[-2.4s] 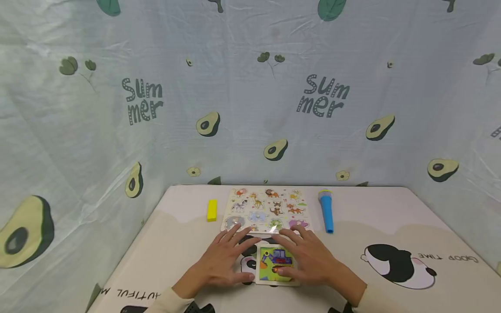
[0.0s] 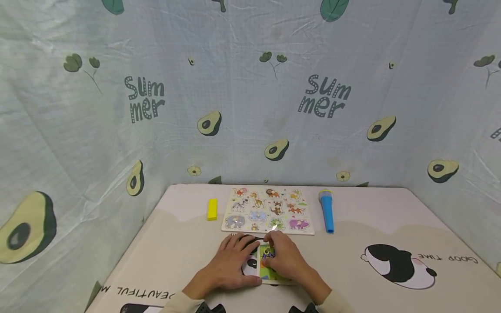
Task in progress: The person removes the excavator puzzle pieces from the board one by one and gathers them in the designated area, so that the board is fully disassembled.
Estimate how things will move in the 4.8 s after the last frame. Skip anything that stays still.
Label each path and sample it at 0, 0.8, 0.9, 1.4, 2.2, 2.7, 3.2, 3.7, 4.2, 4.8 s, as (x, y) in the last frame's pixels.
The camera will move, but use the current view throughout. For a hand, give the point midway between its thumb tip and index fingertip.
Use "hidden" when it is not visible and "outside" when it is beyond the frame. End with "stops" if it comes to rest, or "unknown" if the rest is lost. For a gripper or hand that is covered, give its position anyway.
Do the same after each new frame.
green puzzle piece with excavator arm: (266, 251) (265, 250) (266, 250) (267, 247) (297, 233) (302, 238) stops
right hand: (259, 252) (259, 249) (260, 249) (263, 245) (292, 232) (298, 235) (299, 238) (297, 239) (295, 237) (276, 243)

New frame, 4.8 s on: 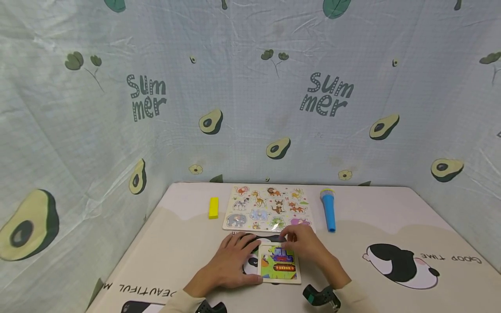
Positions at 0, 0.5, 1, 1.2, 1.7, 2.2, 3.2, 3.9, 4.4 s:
puzzle piece with excavator cab window: (277, 250) (276, 250) (277, 249) (277, 249) (277, 249) (277, 250) (302, 231) (314, 237) (314, 238)
right hand: (277, 242) (267, 253) (267, 253) (267, 251) (267, 251) (268, 254) (295, 234) (312, 235) (315, 238)

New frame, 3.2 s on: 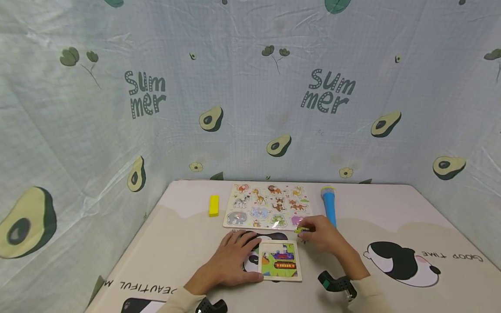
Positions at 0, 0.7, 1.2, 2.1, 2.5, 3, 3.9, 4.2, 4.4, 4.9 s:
puzzle piece with excavator cab window: (303, 230) (314, 235) stops
green corner puzzle piece with cab rear: (290, 249) (290, 249) (290, 249) (290, 249) (290, 249) (289, 248) (290, 248) (291, 247) (293, 246) (307, 236)
right hand: (295, 232) (312, 233) (315, 236) (309, 230) (293, 232) (280, 251) (281, 252) (282, 250) (283, 249) (298, 239)

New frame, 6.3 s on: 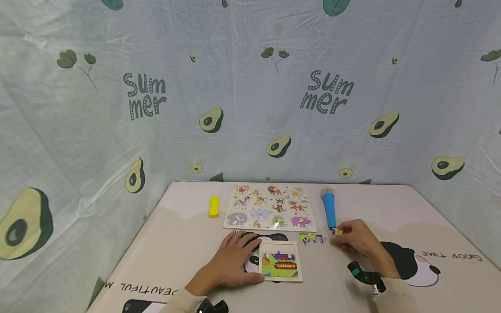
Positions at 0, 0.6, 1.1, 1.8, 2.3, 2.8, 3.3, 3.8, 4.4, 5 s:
right hand: (330, 235) (332, 237) (328, 237) (330, 237) (329, 233) (307, 225) (280, 238) (267, 255) (267, 261) (266, 261)

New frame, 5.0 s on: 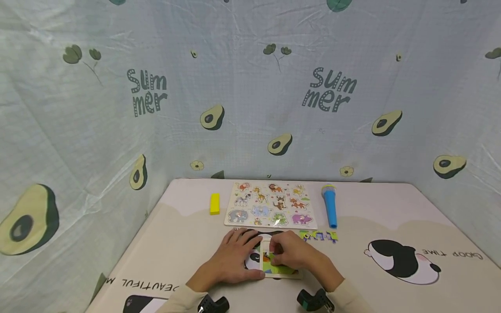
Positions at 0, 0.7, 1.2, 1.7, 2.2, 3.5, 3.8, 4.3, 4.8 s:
puzzle piece with orange excavator bucket: (268, 256) (291, 234) (305, 244) (307, 246) (307, 245) hidden hidden hidden hidden
puzzle piece with purple excavator body: hidden hidden hidden hidden hidden (280, 255) (280, 254) (280, 253) (282, 246)
right hand: (267, 258) (289, 235) (304, 241) (308, 244) (308, 247) (275, 254) (273, 257) (273, 253) (276, 245)

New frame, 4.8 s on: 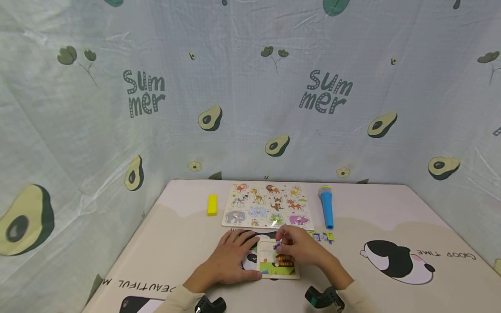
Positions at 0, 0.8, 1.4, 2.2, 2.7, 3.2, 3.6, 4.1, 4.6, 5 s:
puzzle piece with purple excavator body: (279, 246) (316, 244) stops
right hand: (273, 245) (310, 236) (315, 242) (314, 245) (313, 245) (314, 244) (302, 242) (280, 258) stops

